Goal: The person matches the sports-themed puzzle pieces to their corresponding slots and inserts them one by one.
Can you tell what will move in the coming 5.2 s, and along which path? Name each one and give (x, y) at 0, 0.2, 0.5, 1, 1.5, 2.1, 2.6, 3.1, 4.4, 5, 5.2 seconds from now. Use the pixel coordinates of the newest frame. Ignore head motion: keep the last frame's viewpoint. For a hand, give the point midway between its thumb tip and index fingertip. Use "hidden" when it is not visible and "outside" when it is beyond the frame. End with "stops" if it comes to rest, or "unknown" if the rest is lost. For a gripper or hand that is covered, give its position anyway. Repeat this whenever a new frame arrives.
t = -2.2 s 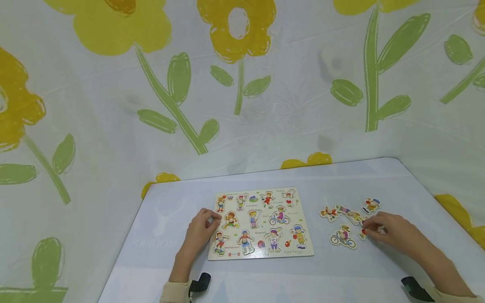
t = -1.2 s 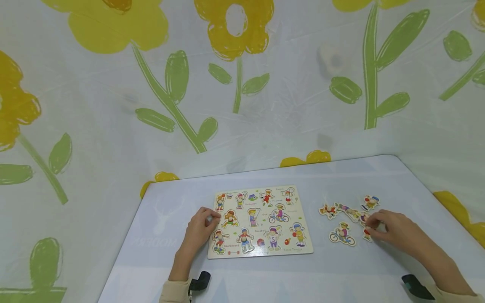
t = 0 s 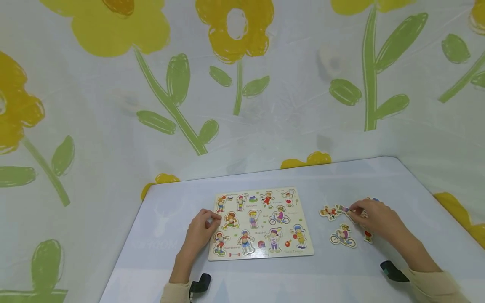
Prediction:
puzzle piece of blond child in purple: (346, 210) (347, 210) (346, 212) (345, 213) (343, 211) (314, 213) (291, 217) (269, 219) (254, 219) stops
right hand: (350, 216) (347, 216) (345, 215) (344, 216) (342, 213) (313, 212) (290, 216) (265, 219) (252, 220) (266, 220) (273, 218)

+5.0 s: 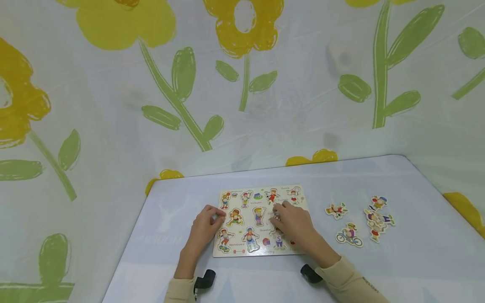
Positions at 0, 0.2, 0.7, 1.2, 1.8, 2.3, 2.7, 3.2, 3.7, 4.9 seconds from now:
right hand: (271, 218) (278, 216) (293, 216) (310, 219) (336, 228) (346, 235) stops

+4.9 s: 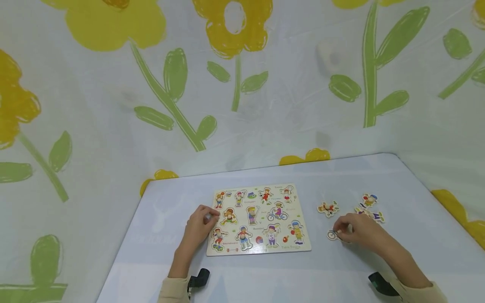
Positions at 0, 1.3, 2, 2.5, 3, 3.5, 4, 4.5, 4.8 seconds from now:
cyclist puzzle piece: (340, 233) (326, 225) (313, 220) (301, 217) (291, 212) (282, 213) (279, 214) stops
right hand: (335, 235) (322, 226) (308, 222) (296, 219) (287, 216) (278, 216) (272, 216) stops

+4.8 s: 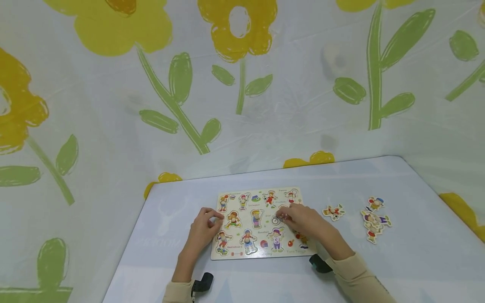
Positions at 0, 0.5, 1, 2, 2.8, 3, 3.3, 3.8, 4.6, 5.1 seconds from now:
soccer player puzzle piece: (333, 211) (333, 211) (334, 212) (334, 213) (335, 215) (335, 216) (335, 215) (334, 216) (325, 212) (317, 212)
right hand: (279, 222) (293, 218) (308, 218) (332, 216) (332, 214) (332, 215) (332, 215) (332, 215) (324, 210) (316, 210)

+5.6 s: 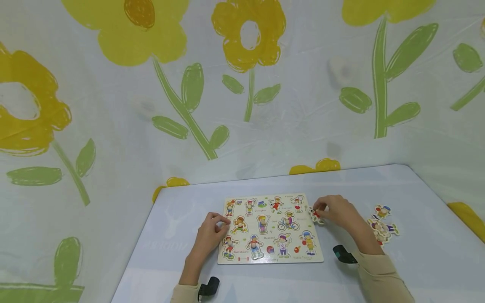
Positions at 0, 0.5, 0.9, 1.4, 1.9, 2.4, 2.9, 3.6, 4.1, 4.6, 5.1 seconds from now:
soccer player puzzle piece: (317, 215) (310, 214) (303, 213) (290, 211) (280, 207) (276, 206) stops
right hand: (315, 214) (307, 211) (301, 211) (288, 210) (277, 207) (273, 204) (274, 203) (277, 205) (284, 208) (299, 212) (321, 214)

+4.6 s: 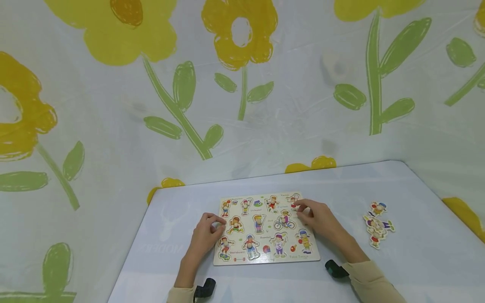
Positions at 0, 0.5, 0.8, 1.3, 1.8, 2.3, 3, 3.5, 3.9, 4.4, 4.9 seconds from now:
puzzle piece of player in white jersey and purple shorts: (386, 226) (386, 226) (386, 226) (385, 227) (385, 228) (385, 229) (386, 230) (384, 229) (375, 224) (355, 225) (335, 228)
right hand: (295, 211) (316, 213) (330, 215) (351, 220) (371, 224) (384, 227) (381, 228) (381, 227) (374, 223) (355, 225) (334, 229)

